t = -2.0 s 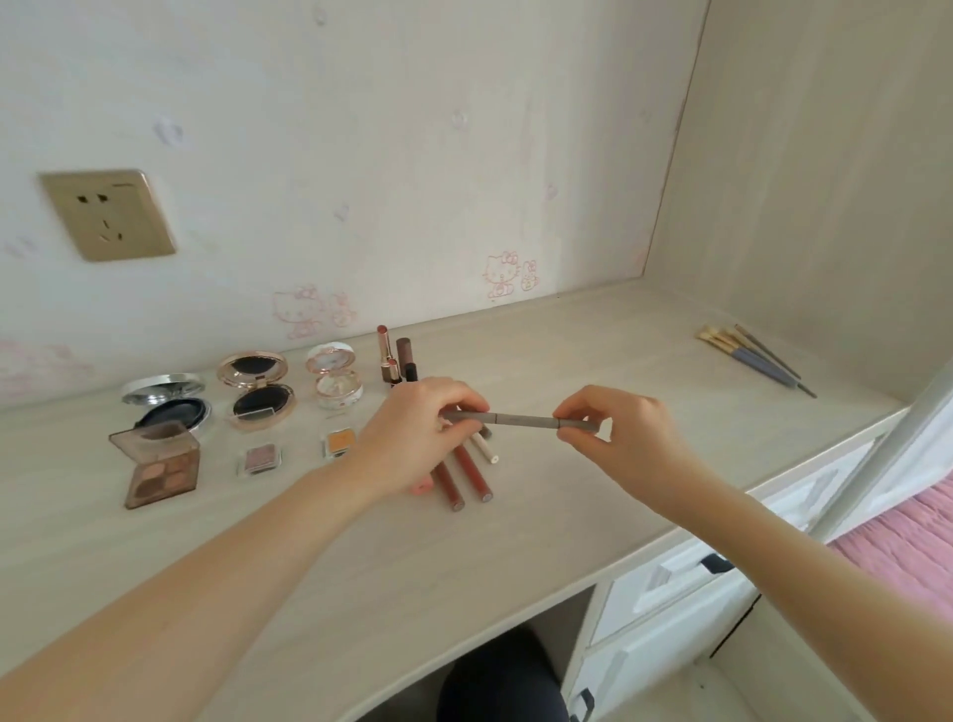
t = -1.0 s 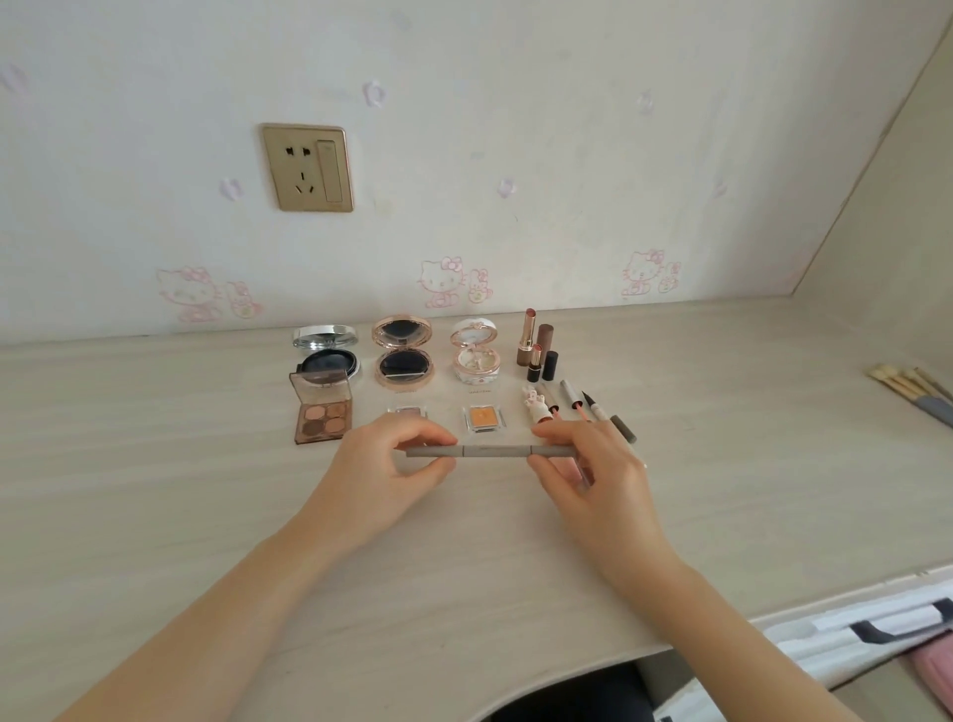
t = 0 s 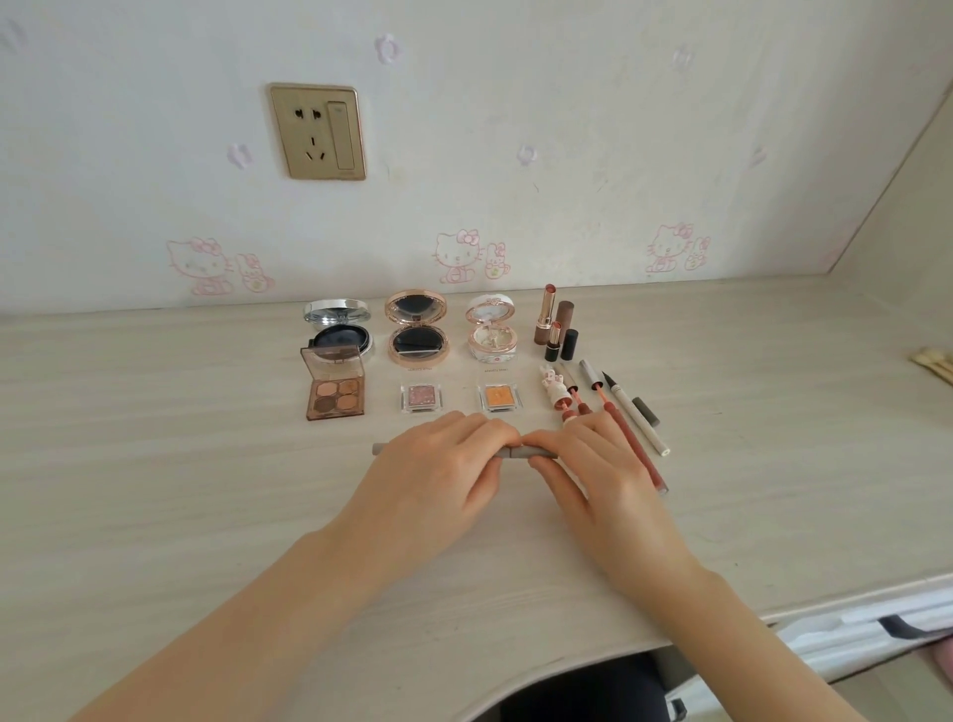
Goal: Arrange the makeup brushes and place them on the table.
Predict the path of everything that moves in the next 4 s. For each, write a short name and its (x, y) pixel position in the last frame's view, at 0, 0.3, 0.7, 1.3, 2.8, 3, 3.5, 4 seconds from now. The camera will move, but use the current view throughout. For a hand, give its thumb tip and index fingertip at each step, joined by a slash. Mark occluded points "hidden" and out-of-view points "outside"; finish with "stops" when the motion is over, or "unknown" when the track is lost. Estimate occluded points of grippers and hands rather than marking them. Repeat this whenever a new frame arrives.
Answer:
gray eyebrow pencil: (444, 450) (429, 460) (435, 451) (473, 412) (674, 439) (669, 438) (663, 424) (652, 419)
gray pencil cap: (533, 451) (525, 456) (533, 453) (563, 430) (707, 421) (711, 422) (686, 425) (649, 427)
left hand: (499, 460)/(514, 449) (516, 457)/(484, 463) (504, 463)/(489, 452) (463, 428)/(488, 395) (707, 408)/(676, 399) (721, 413)/(695, 392) (693, 463)/(677, 410) (693, 460)/(660, 418)
right hand: (536, 455)/(529, 439) (532, 456)/(525, 440) (540, 457)/(534, 437) (565, 436)/(563, 422) (725, 411)/(723, 411) (734, 412)/(726, 408) (713, 424)/(694, 407) (678, 420)/(655, 403)

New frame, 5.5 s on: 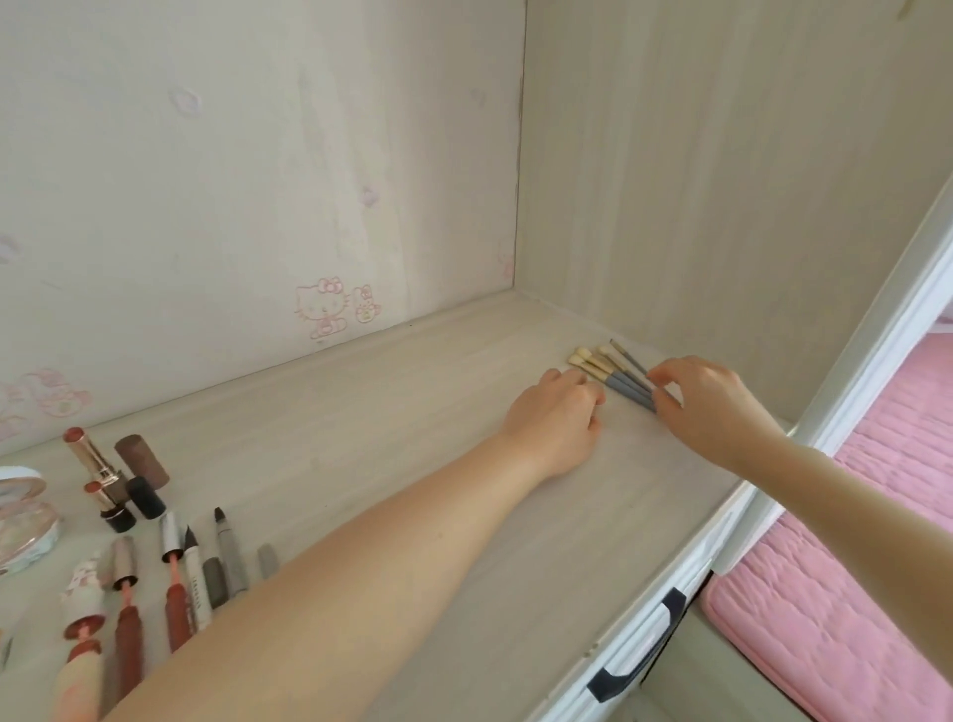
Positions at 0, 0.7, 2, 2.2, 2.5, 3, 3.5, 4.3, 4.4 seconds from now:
pair of thick gray-handled makeup brushes: (615, 384) (609, 390) (537, 345) (575, 351) (588, 368) (539, 378) (534, 373) (473, 387) (461, 392)
bunch of thin gray-handled makeup brushes: (640, 374) (644, 382) (668, 375) (656, 373) (659, 388) (666, 386) (627, 380) (618, 388) (615, 385)
left hand: (591, 410)/(597, 393) (625, 398)/(617, 375) (535, 353)/(529, 346) (594, 355)/(566, 354) (606, 373)/(584, 370) (552, 382)/(535, 392) (537, 377)/(541, 382) (477, 396)/(486, 398) (466, 399)/(476, 401)
right hand: (663, 390)/(651, 378) (645, 383)/(641, 384) (660, 374)/(671, 373) (639, 374)/(658, 381) (640, 395)/(659, 399) (671, 386)/(677, 383) (606, 382)/(635, 395) (620, 393)/(619, 400) (617, 394)/(611, 401)

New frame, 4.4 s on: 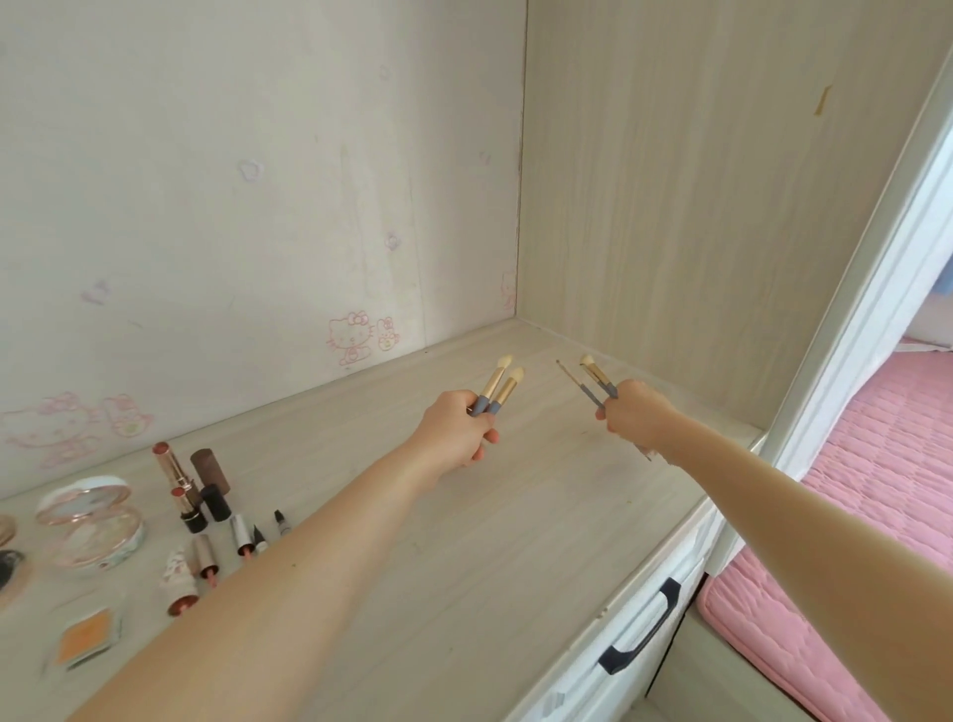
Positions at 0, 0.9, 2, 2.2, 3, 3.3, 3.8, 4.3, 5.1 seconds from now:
pair of thick gray-handled makeup brushes: (484, 406) (120, 544) outside outside outside stops
bunch of thin gray-handled makeup brushes: (610, 400) (363, 477) (63, 704) (64, 709) outside outside outside outside outside
left hand: (485, 414)/(493, 416) (219, 503)/(234, 504) outside outside outside outside outside outside outside
right hand: (613, 408)/(608, 415) (361, 469)/(339, 498) (33, 706)/outside (38, 714)/outside outside outside outside outside outside

